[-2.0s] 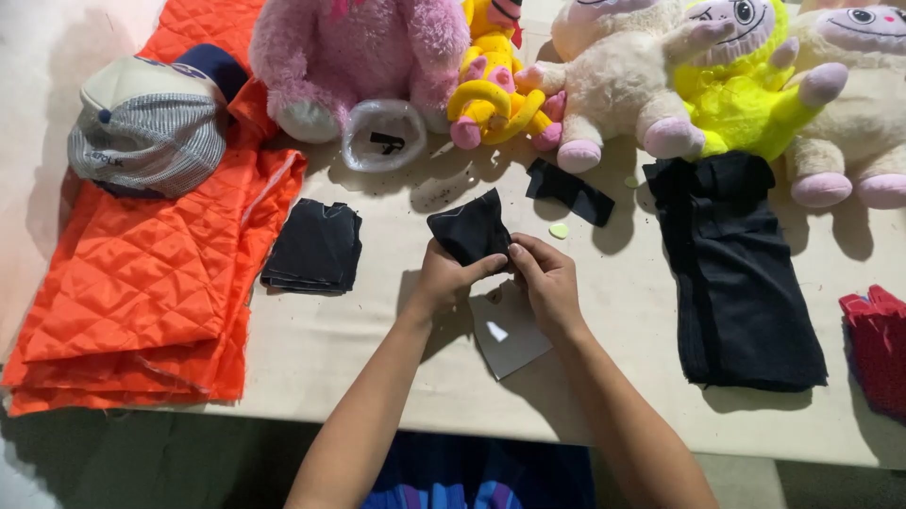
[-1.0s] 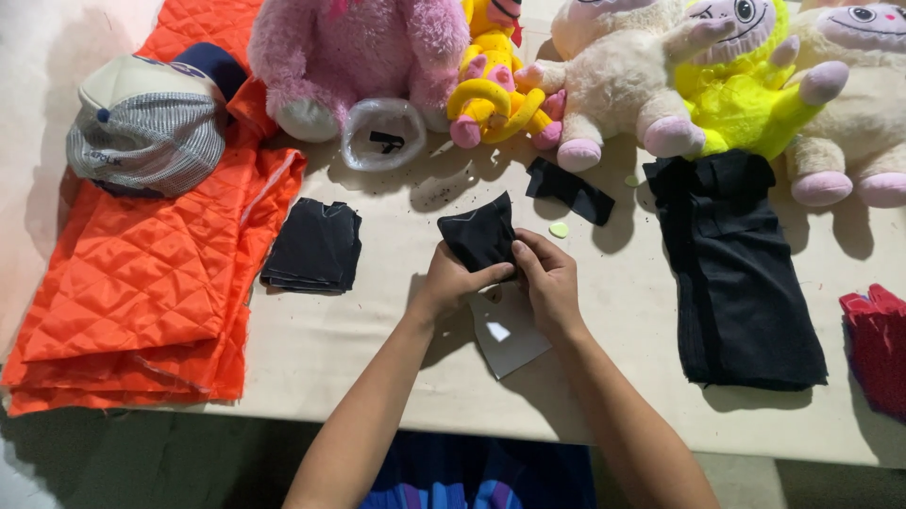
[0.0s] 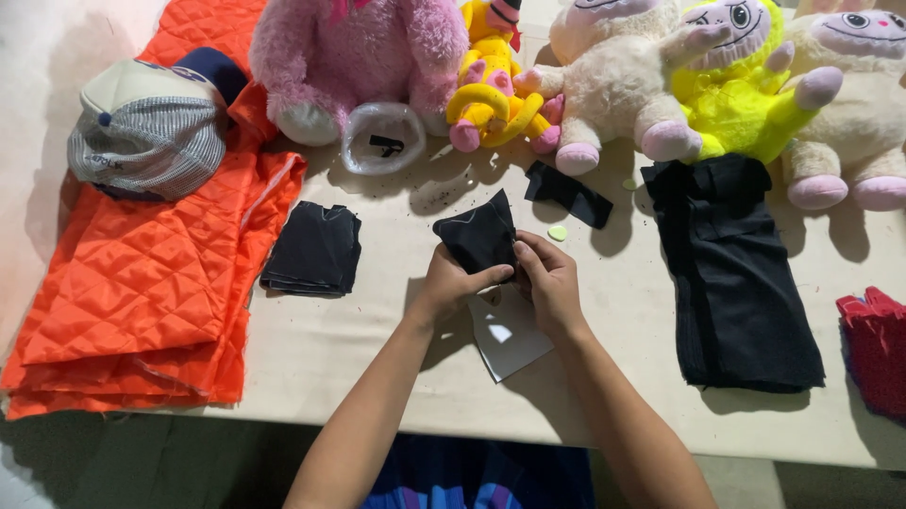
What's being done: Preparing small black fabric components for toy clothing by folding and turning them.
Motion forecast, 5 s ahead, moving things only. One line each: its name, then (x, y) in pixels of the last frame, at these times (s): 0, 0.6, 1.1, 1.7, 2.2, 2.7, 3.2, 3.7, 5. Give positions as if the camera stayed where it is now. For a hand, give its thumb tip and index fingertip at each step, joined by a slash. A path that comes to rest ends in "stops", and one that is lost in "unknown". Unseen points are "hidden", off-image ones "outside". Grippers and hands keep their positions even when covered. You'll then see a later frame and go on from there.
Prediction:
black thread snips: hidden hidden hidden (517, 260) (522, 267) (522, 266) (523, 266) (523, 264) (524, 236)
left hand: (512, 280)/(495, 250) (513, 284)/(498, 255) (514, 285)/(497, 252) (518, 278)/(499, 247) (518, 284)/(497, 250) (518, 282)/(502, 263) (514, 270)/(491, 228) stops

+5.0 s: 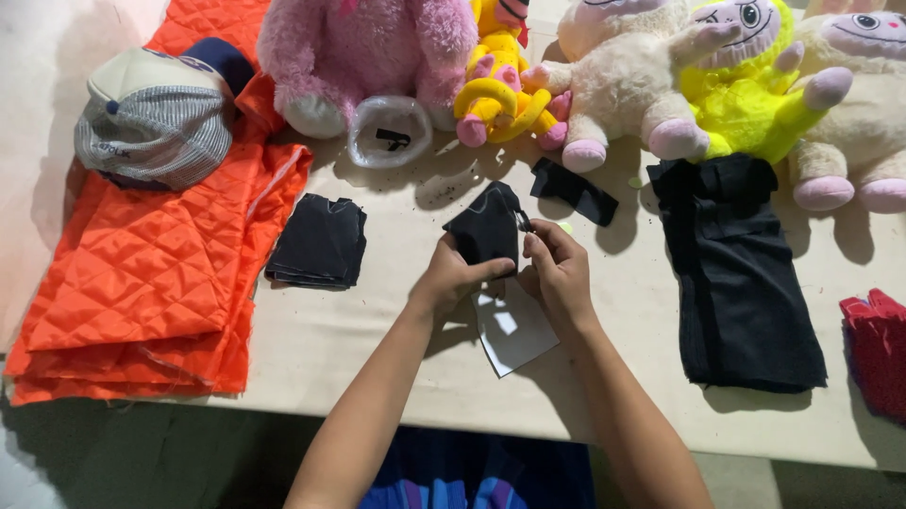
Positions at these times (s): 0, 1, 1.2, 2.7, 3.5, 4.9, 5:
small black chalk-marked fabric piece: (486, 228) (476, 231) (473, 233) (464, 225) (473, 234) (468, 230) (466, 228)
black thread snips: (529, 232) (564, 239) (555, 243) (504, 251) (505, 267) (502, 262) (500, 261)
left hand: (522, 268)/(493, 223) (456, 232)/(464, 249) (484, 232)/(486, 238) (490, 239)/(475, 223) (497, 251)/(482, 226) stops
right hand: (534, 233)/(528, 224) (554, 228)/(554, 217) (542, 230)/(540, 220) (522, 245)/(498, 251) (514, 250)/(497, 271) (508, 246)/(489, 268) (508, 248)/(487, 268)

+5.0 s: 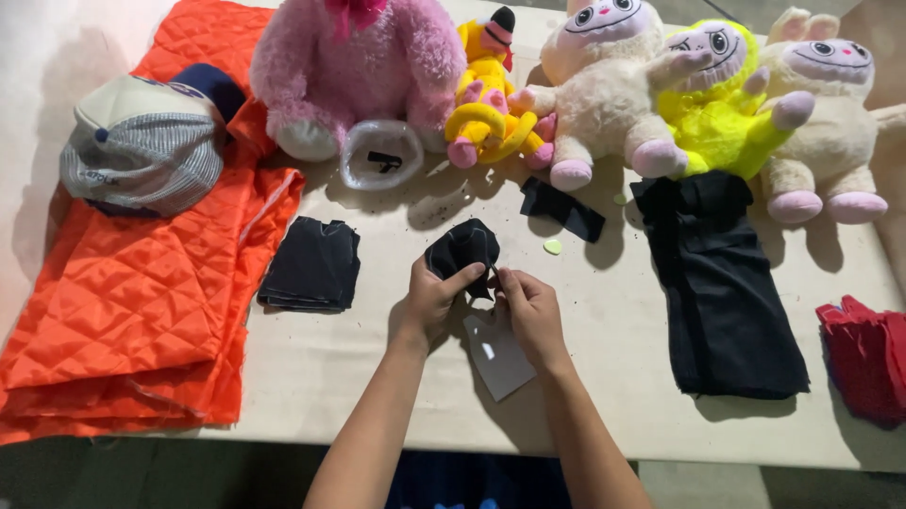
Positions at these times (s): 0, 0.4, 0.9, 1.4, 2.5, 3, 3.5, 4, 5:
left hand: (489, 267)/(477, 253) (490, 269)/(474, 253) (490, 271)/(475, 253) (489, 269)/(474, 253) (492, 273)/(479, 256) (495, 276)/(482, 256) (494, 275)/(479, 253) (494, 271)/(478, 251) (504, 282)/(483, 255)

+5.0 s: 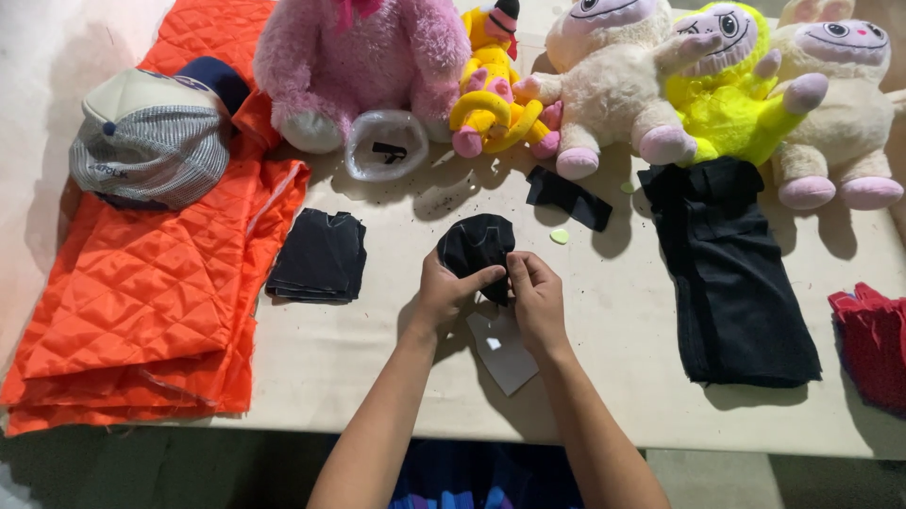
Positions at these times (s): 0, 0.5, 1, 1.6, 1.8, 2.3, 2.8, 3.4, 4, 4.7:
small black chalk-marked fabric piece: (477, 249) (480, 250) (481, 251) (484, 252) (485, 253) (483, 255) (487, 259) (487, 261) (489, 262) (471, 260)
left hand: (509, 271)/(487, 244) (507, 272)/(486, 243) (508, 272)/(486, 246) (515, 273)/(490, 245) (514, 274)/(492, 244) (513, 283)/(492, 225) (522, 281)/(504, 242) (524, 286)/(507, 247) (528, 288)/(512, 250) (480, 234)/(477, 237)

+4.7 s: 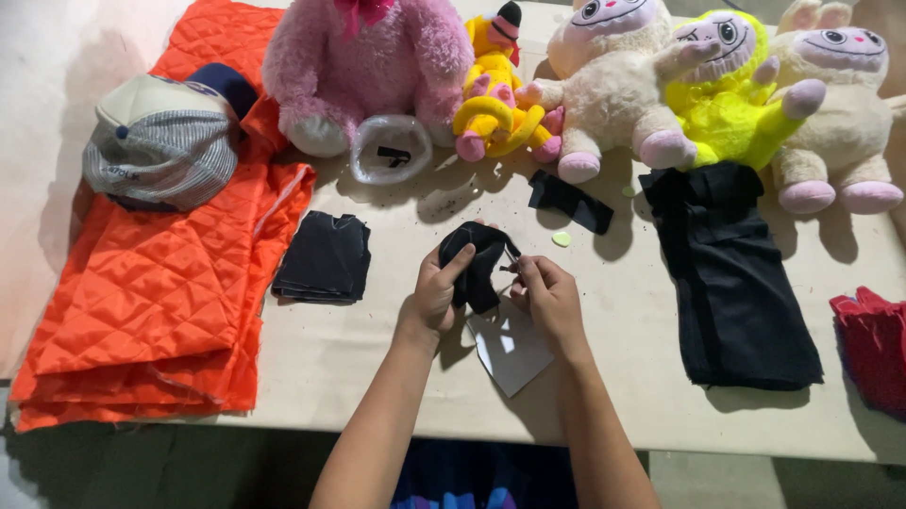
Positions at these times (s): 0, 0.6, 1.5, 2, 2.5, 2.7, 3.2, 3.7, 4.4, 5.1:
small black chalk-marked fabric piece: (476, 260) (480, 267) (522, 240) (502, 245) (481, 253) (478, 251) (508, 238) (514, 259) (484, 274) (477, 254)
black thread snips: (514, 270) (557, 261) (570, 253) (544, 256) (542, 258) (548, 258) (552, 258) (573, 254) (536, 264) (534, 254)
left hand: (484, 234)/(482, 237) (486, 236)/(493, 239) (512, 262)/(502, 268) (523, 274)/(498, 207) (465, 230)/(447, 210) (433, 227)/(440, 206) (486, 244)/(503, 259) (417, 231)/(479, 252) (502, 255)/(499, 273) (491, 247)/(476, 264)
right hand: (524, 257)/(507, 269) (533, 259)/(542, 234) (549, 248)/(551, 259) (527, 255)/(525, 262) (518, 258)/(521, 260) (525, 255)/(528, 258) (532, 259)/(536, 259) (569, 257)/(558, 271) (506, 269)/(514, 267) (541, 252)/(517, 260)

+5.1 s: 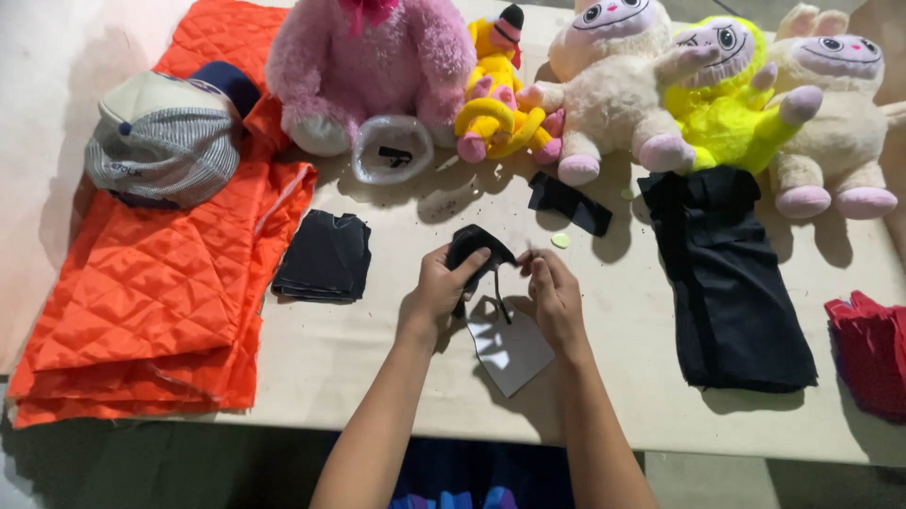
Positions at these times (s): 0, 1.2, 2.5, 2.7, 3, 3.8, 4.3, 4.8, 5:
small black chalk-marked fabric piece: (476, 256) (477, 256) (485, 260) (478, 259) (471, 268) (491, 283) (503, 246) (508, 257) (494, 249)
black thread snips: (532, 256) (513, 270) (514, 274) (511, 273) (528, 265) (548, 263) (568, 254) (536, 266) (534, 260)
left hand: (489, 249)/(474, 266) (496, 262)/(482, 268) (505, 273)/(490, 274) (499, 256)/(484, 259) (476, 236)/(482, 258) (511, 269)/(507, 276) (454, 234)/(457, 210) (487, 251)/(495, 211) (477, 246)/(482, 227)
right hand: (539, 254)/(515, 262) (517, 261)/(511, 293) (519, 261)/(510, 292) (520, 262)/(510, 295) (535, 255)/(514, 274) (522, 271)/(521, 266) (550, 255)/(546, 256) (518, 268)/(515, 268) (516, 264)/(513, 262)

